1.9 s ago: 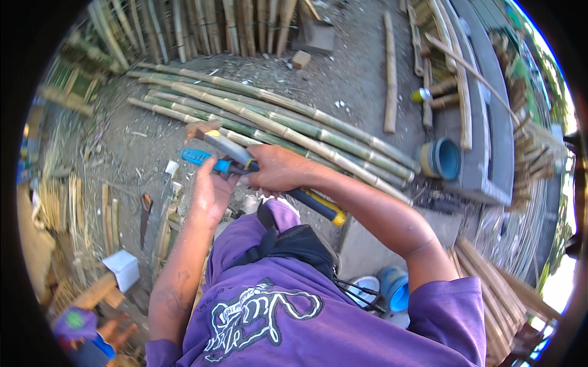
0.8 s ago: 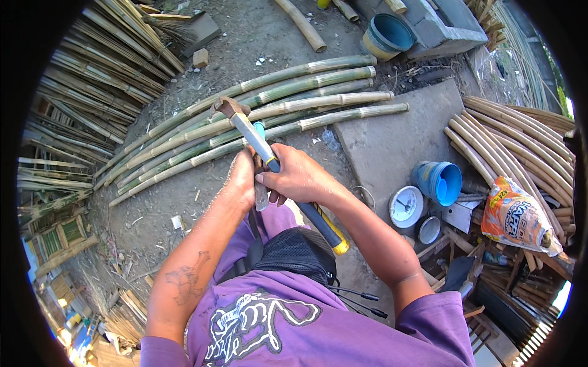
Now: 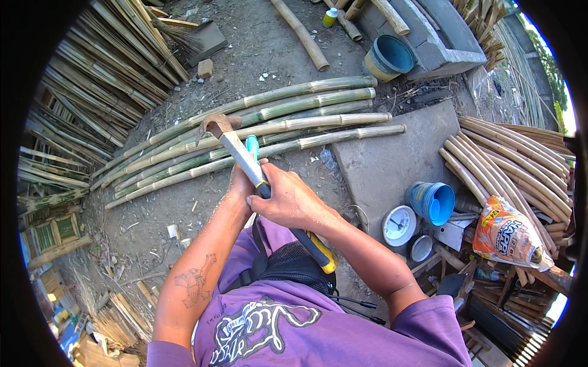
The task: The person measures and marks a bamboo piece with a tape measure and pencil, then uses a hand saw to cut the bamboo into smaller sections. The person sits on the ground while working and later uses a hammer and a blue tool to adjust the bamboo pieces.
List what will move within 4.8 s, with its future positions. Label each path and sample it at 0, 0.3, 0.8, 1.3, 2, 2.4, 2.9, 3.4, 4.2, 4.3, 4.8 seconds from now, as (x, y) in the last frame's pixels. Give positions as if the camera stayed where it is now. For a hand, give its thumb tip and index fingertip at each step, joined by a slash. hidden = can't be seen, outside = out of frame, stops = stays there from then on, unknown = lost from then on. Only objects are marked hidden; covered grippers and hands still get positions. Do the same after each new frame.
claw hammer with black and yellow handle: (264, 188) (262, 188) (266, 179) (266, 186) (267, 184) (266, 181) (267, 168) (247, 167) (140, 215) (131, 220) (100, 257)
blue-handled chisel: (253, 154) (256, 152) (261, 149) (261, 150) (257, 146) (250, 140) (233, 134) (198, 144) (119, 232) (116, 238) (102, 270)
left hand: (248, 150)/(265, 159) (250, 149)/(264, 158) (258, 147)/(270, 156) (260, 147)/(270, 158) (255, 143)/(267, 153) (250, 140)/(261, 148) (238, 134)/(255, 139) (195, 142)/(227, 136) (113, 217)/(118, 211) (110, 224)/(115, 219) (99, 265)/(100, 253)
right hand: (254, 200)/(264, 179) (253, 198)/(264, 183) (248, 193)/(265, 174) (256, 203)/(267, 179) (254, 201)/(266, 173) (253, 193)/(265, 171) (245, 184)/(261, 171) (235, 191)/(241, 145) (147, 235)/(146, 210) (138, 238)/(134, 215) (103, 268)/(103, 256)

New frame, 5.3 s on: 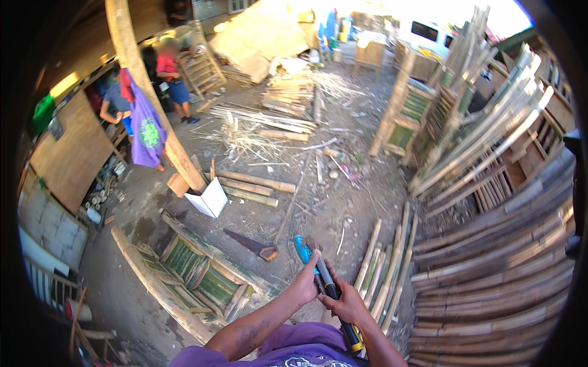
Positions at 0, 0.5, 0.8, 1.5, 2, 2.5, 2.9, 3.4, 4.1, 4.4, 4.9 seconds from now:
claw hammer with black and yellow handle: (332, 289) (340, 241) (334, 231) (355, 222) (366, 222) (367, 224) (358, 222) (342, 217) (313, 200) (331, 177) (335, 169)
blue-handled chisel: (308, 260) (307, 225) (301, 218) (329, 208) (337, 212) (340, 215) (334, 216) (322, 213) (298, 201) (319, 175) (322, 168)
left hand: (314, 251)/(328, 261) (294, 209)/(320, 213) (283, 201)/(305, 201) (342, 197)/(341, 199) (340, 195)/(351, 195) (347, 201)/(352, 202) (344, 203)/(344, 201) (328, 204)/(333, 201) (304, 189)/(304, 192) (317, 175)/(312, 178) (320, 161)/(318, 163)
right hand: (319, 298)/(328, 281) (337, 254)/(332, 236) (333, 243)/(325, 226) (354, 237)/(350, 224) (362, 237)/(364, 226) (366, 240)/(363, 225) (358, 240)/(357, 224) (338, 234)/(338, 221) (310, 215)/(307, 203) (329, 190)/(329, 185) (332, 182)/(331, 175)

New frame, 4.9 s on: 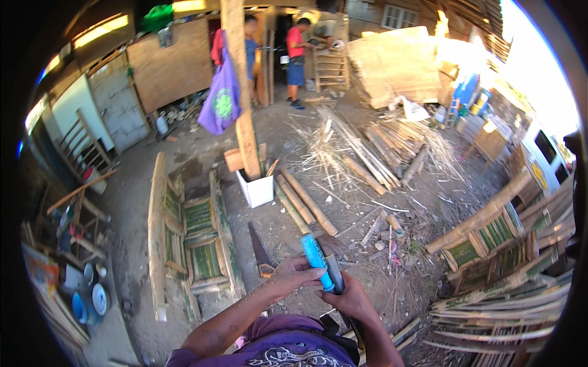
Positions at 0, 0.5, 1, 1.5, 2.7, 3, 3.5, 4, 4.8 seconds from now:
claw hammer with black and yellow handle: (337, 283) (302, 284) (264, 295) (261, 290) (276, 290) (277, 293) (271, 292) (274, 294) (280, 294)
blue-handled chisel: (322, 273) (281, 278) (246, 285) (247, 278) (268, 285) (264, 287) (257, 291) (260, 289) (273, 283)
left hand: (321, 270)/(325, 265) (282, 272)/(282, 273) (249, 278)/(255, 276) (247, 269)/(253, 268) (274, 287)/(272, 282) (267, 287)/(267, 280) (265, 294)/(265, 286) (255, 298)/(252, 287) (247, 328)/(246, 310)
right hand: (320, 294)/(331, 284) (293, 295)/(301, 284) (256, 306)/(264, 293) (254, 297)/(260, 295) (269, 293)/(269, 283) (270, 294)/(270, 285) (267, 300)/(269, 290) (263, 298)/(264, 288) (268, 291)/(272, 289)

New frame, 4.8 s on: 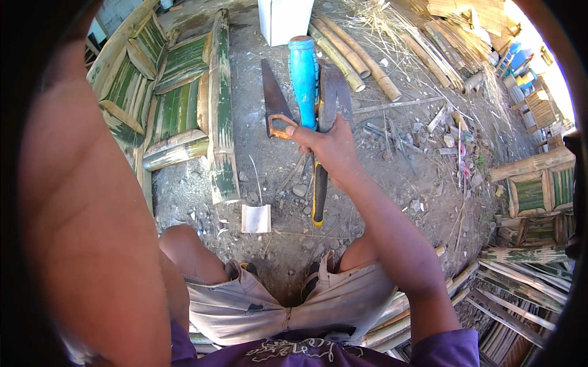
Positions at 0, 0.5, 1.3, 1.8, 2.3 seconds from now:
claw hammer with black and yellow handle: (323, 147) (341, 141) (459, 292) outside outside
blue-handled chisel: (307, 106) (338, 86) (451, 271) (401, 343) (404, 337)
right hand: (286, 131)/(299, 129) (315, 109)/(325, 113) (437, 294)/(446, 290) (389, 360)/(388, 356) (391, 355)/(389, 348)

